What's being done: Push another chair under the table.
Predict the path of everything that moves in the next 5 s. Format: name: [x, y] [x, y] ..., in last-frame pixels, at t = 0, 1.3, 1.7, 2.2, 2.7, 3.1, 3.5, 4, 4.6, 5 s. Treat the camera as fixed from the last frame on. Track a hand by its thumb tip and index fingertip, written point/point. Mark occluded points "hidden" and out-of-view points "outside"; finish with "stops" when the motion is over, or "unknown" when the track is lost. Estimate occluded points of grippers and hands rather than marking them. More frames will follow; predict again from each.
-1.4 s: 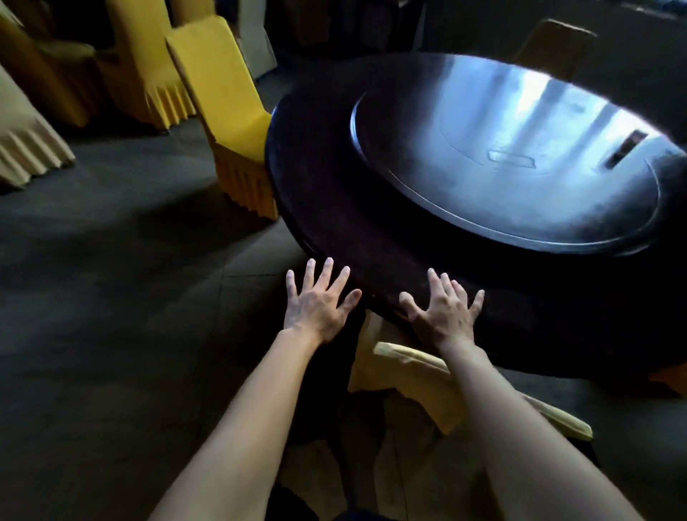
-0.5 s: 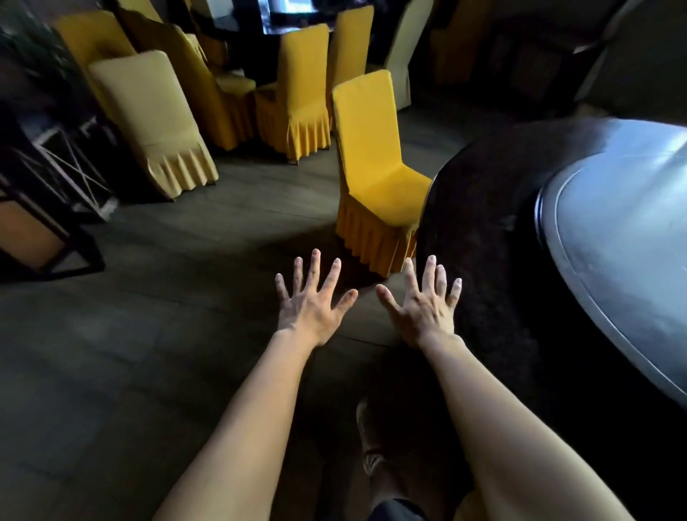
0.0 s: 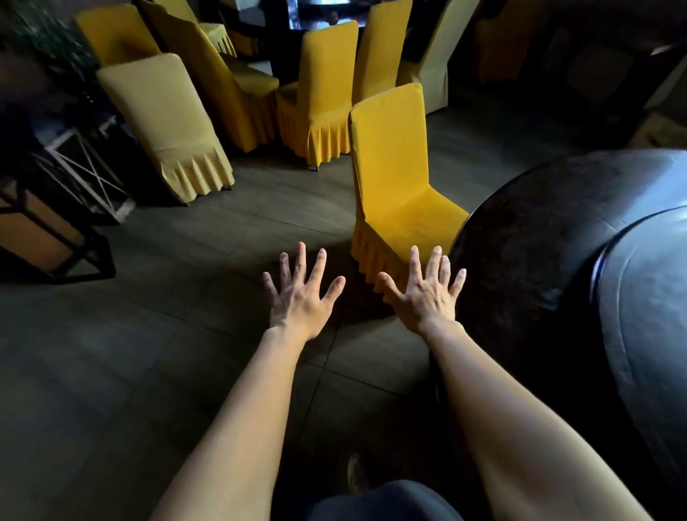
yellow covered chair: [403, 193] [403, 193] [403, 193] [403, 193] [403, 193] [403, 193] [403, 193] [403, 193] [417, 198] [433, 208]
left hand: [338, 277]/[321, 248] [284, 101]/[279, 90] [294, 64]/[288, 58] [321, 62]/[318, 57] [382, 50]/[390, 48] [409, 79]/[426, 87] [406, 94]/[412, 109] [404, 96]/[417, 110] [423, 106]/[437, 117] [443, 111]/[457, 126]
right hand: [384, 274]/[418, 247] [310, 100]/[335, 94] [326, 75]/[346, 75] [354, 75]/[372, 78] [389, 70]/[407, 78] [407, 89]/[415, 101] [403, 95]/[409, 105] [394, 101]/[398, 114] [408, 111]/[412, 122] [425, 122]/[433, 131]

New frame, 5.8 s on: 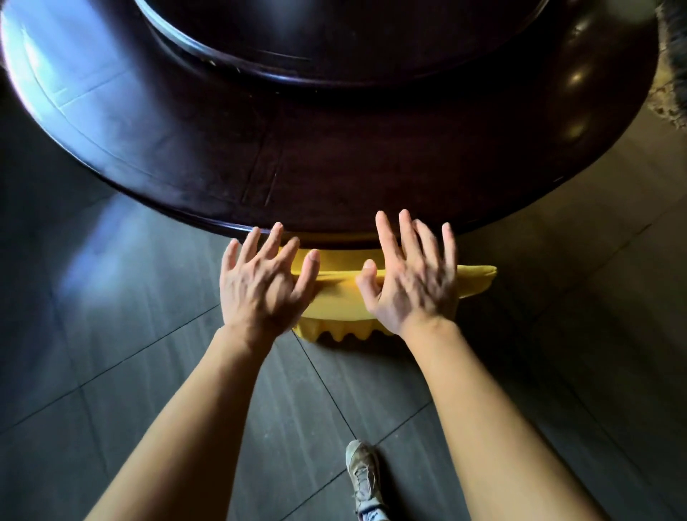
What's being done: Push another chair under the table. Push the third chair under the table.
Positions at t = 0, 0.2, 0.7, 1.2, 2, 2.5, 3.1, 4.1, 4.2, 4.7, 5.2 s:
left hand: [313, 253]/[294, 241] [307, 236]/[290, 229] [304, 245]/[274, 220] [41, 211]/[2, 172] outside outside outside outside outside outside outside
right hand: [371, 259]/[388, 212] [369, 244]/[383, 201] [359, 246]/[376, 203] [129, 194]/[148, 126] outside outside outside outside outside outside outside

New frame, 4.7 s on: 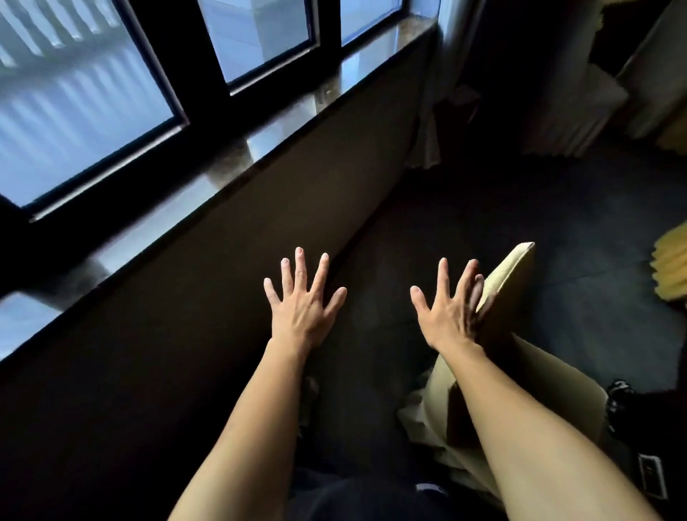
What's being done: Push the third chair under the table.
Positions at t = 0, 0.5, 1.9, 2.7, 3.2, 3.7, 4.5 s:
cream covered chair: [515, 376] [515, 376] [512, 349] [578, 380] [617, 401] [636, 410] [655, 383]
left hand: [342, 290]/[321, 255] [374, 222]/[379, 193] [515, 291]/[549, 295] [608, 345]/[642, 345] [677, 381]/outside outside outside
right hand: [417, 290]/[446, 262] [450, 286]/[491, 280] [501, 307]/[525, 347] [597, 371]/[634, 416] [668, 410]/outside outside outside

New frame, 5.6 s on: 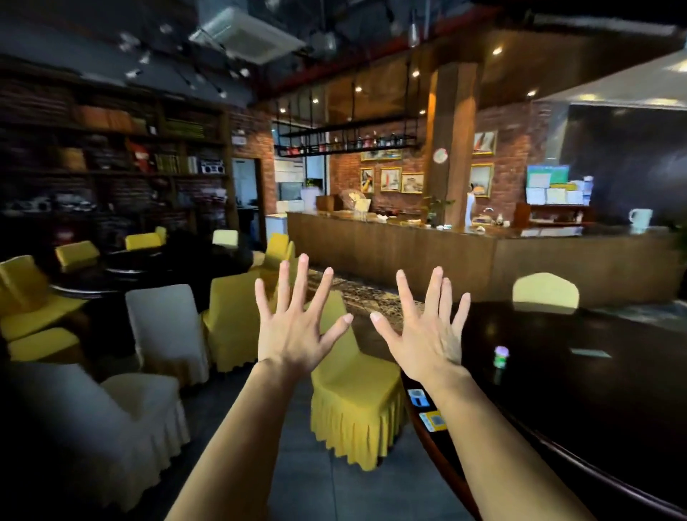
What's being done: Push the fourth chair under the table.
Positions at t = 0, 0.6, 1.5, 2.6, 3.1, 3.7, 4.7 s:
left hand: [349, 314]/[326, 270] [275, 287]/[257, 262] [241, 260]/[232, 244] [269, 263]/[263, 254] [289, 267]/[289, 262] [321, 282]/[330, 280] [336, 298]/[346, 302]
right hand: [378, 310]/[405, 272] [295, 280]/[310, 257] [261, 255]/[275, 242] [290, 259]/[302, 254] [312, 284]/[325, 284] [322, 296]/[331, 299] [327, 299]/[332, 307]

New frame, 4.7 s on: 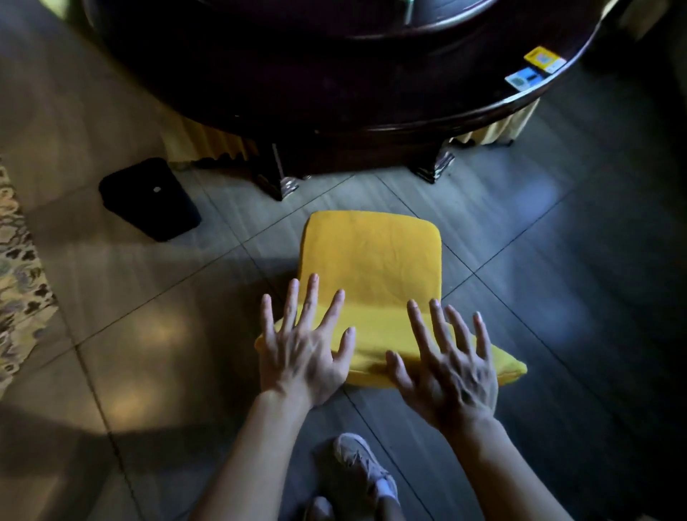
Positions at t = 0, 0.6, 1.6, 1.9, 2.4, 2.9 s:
yellow covered chair: [374, 301] [372, 272] [371, 225] [370, 218] [375, 208] [384, 211]
left hand: [350, 327]/[340, 288] [359, 265]/[344, 230] [373, 171]/[353, 151] [375, 144]/[354, 128] [374, 103]/[357, 102] [383, 93]/[365, 101]
right hand: [391, 351]/[416, 306] [395, 280]/[430, 233] [409, 174]/[429, 142] [408, 147]/[426, 117] [407, 104]/[422, 81] [413, 84]/[427, 69]

